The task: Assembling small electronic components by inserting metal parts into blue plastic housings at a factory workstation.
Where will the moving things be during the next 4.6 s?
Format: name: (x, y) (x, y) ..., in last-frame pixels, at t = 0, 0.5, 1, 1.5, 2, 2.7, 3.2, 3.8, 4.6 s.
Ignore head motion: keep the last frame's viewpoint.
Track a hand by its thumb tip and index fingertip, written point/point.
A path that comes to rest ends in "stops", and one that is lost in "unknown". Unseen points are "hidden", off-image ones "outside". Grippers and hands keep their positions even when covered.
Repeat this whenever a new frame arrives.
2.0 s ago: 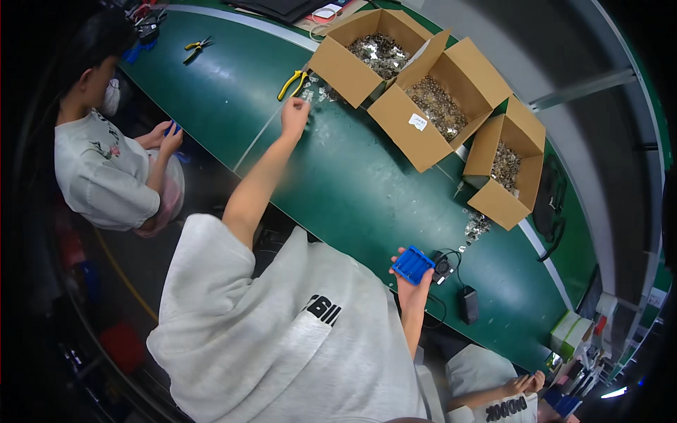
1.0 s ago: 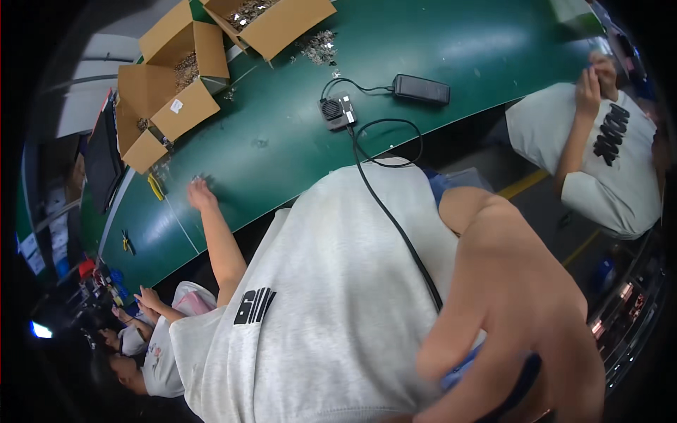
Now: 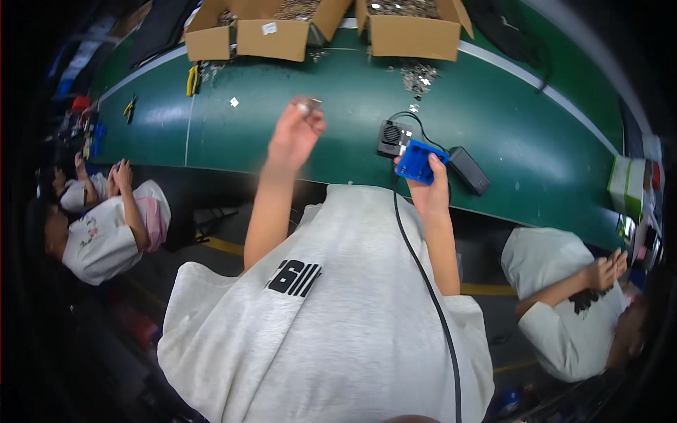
blue plastic battery housing: (421, 162) (424, 153) (415, 141) (402, 157) (381, 149) (402, 161) (412, 143) (412, 150) (393, 157)
small metal spring contact: (315, 104) (247, 114) hidden hidden hidden hidden hidden hidden hidden
left hand: (301, 106)/(304, 100) (232, 112)/(231, 112) (231, 105)/(228, 101) (271, 101)/(270, 102) (376, 140)/(374, 138) (385, 142)/(388, 141) (394, 121)/(397, 117) (397, 131)/(404, 124) (392, 143)/(389, 130)
right hand: (435, 155)/(416, 148) (455, 151)/(436, 146) (446, 141)/(429, 137) (433, 133)/(417, 131) (409, 127)/(395, 126) (426, 136)/(413, 132) (428, 134)/(403, 133) (423, 140)/(402, 139) (401, 138)/(395, 145)

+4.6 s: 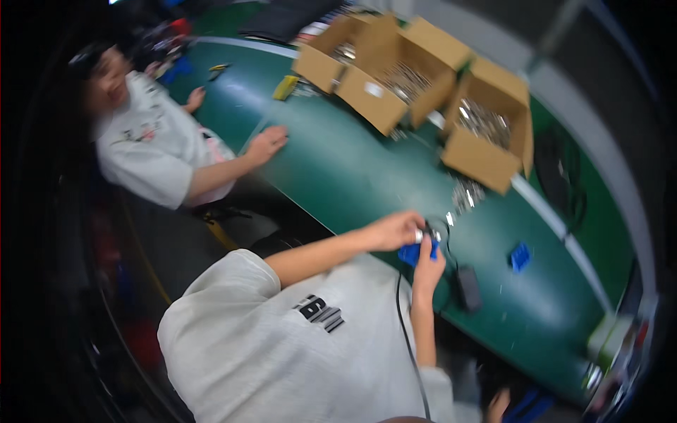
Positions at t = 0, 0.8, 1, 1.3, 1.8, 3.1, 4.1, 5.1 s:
blue plastic battery housing: (417, 250) (298, 131) (258, 104) (242, 82) (242, 82) hidden hidden hidden
left hand: (420, 237)/(423, 224) (294, 135)/(297, 137) (301, 136)/(304, 139) (365, 176)/(372, 179) (317, 135)/(328, 135) (316, 417)/outside unknown
right hand: (429, 236)/(421, 239) (397, 169)/(388, 175) (403, 178)/(394, 182) (260, 164)/(260, 159) (111, 220)/(120, 205) (363, 232)/(366, 229) (632, 327)/(646, 298) (527, 356)/(533, 350)

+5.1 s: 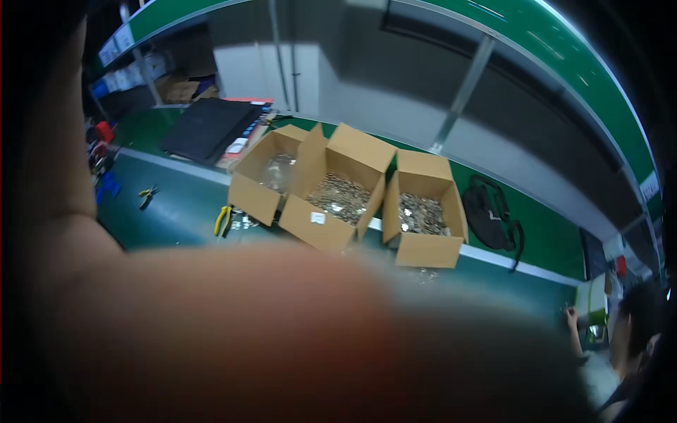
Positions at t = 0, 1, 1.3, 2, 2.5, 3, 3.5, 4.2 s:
blue plastic battery housing: hidden (477, 305) (471, 331) (464, 331) (453, 336) (438, 340) (428, 343) (430, 350)
right hand: (528, 366)/(531, 359) (473, 300)/(478, 306) (477, 326)/(475, 323) (489, 331)/(470, 319) (467, 335)/(456, 333) (455, 336)/(445, 337) (443, 338)/(433, 340) (431, 344)/(423, 341)

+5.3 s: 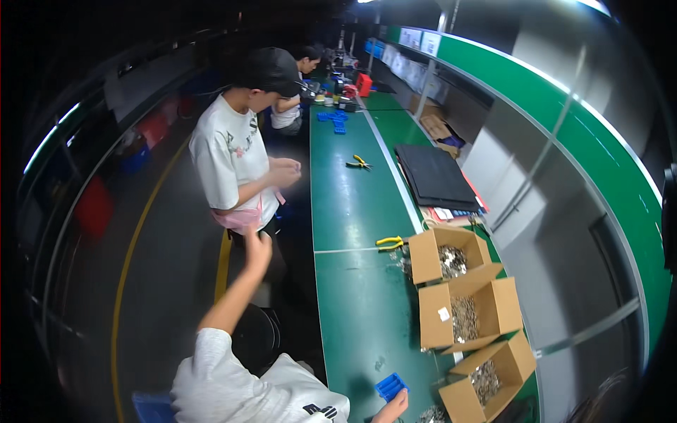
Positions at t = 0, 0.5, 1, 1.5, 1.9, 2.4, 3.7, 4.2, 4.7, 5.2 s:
blue plastic battery housing: (390, 388) (377, 341) (364, 360) (366, 356) (361, 353) (374, 340) (362, 326) (362, 328) (360, 335) (358, 339)
left hand: (262, 234)/(255, 223) (338, 265)/(344, 261) (382, 261)/(387, 259) (393, 258)/(393, 258) (392, 259)/(395, 258) (375, 297)/(376, 297) (363, 311)/(368, 310) (363, 315)/(369, 314) (364, 322)/(368, 321) (358, 329)/(360, 329)
right hand: (406, 389)/(393, 394) (392, 343)/(389, 338) (381, 362)/(375, 358) (381, 354)/(375, 354) (377, 352)/(369, 351) (387, 338)/(380, 334) (379, 328)/(366, 326) (378, 330)/(366, 328) (376, 335)/(366, 332) (364, 332)/(364, 336)

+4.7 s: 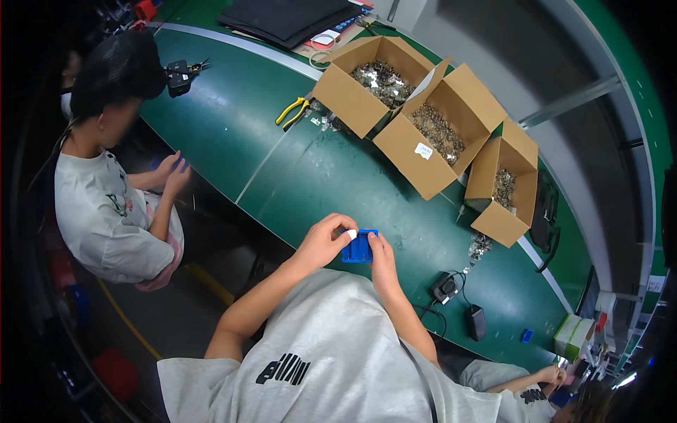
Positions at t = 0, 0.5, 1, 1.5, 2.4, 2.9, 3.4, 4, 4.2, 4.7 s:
blue plastic battery housing: (360, 246) (361, 251) (403, 279) (427, 320) (454, 328) (453, 320) (456, 318) (459, 313) (460, 308) (459, 307)
left hand: (352, 234)/(355, 228) (353, 244)/(354, 239) (371, 330)/(419, 285) (501, 403)/(536, 418) (552, 392)/(561, 398) (570, 394)/(571, 396) unknown
right hand: (374, 232)/(362, 235) (360, 240)/(363, 239) (417, 271)/(406, 275) (443, 318)/(434, 320) (466, 326)/(459, 324) (467, 320)/(458, 320) (470, 317)/(462, 315) (474, 311)/(466, 308) (474, 308)/(467, 303) (473, 304)/(464, 301)

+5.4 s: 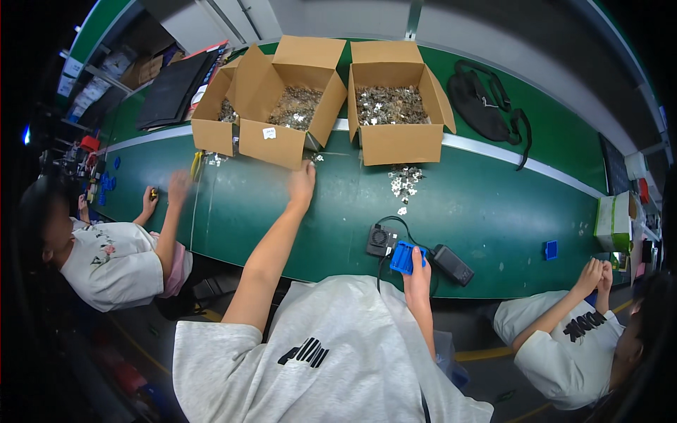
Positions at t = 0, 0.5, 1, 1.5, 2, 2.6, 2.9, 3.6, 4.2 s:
blue plastic battery housing: (407, 259) (393, 245) (385, 249) (382, 250) (389, 256) (394, 255) (391, 255) (390, 271) (400, 264)
small metal spring contact: (313, 161) (362, 222) hidden hidden hidden hidden hidden hidden hidden
left hand: (313, 166)/(309, 163) (353, 222)/(355, 217) (368, 235)/(371, 230) (369, 238)/(374, 232) (380, 243)/(382, 237) (376, 246)/(382, 244) (374, 246)/(379, 243) (380, 272)/(392, 249) (373, 251)/(379, 244)
right hand: (420, 249)/(410, 250) (405, 234)/(393, 235) (400, 239)/(386, 238) (395, 242)/(383, 241) (390, 257)/(393, 246) (390, 264)/(400, 257) (389, 265)/(398, 256) (379, 276)/(398, 267) (392, 269)/(408, 267)

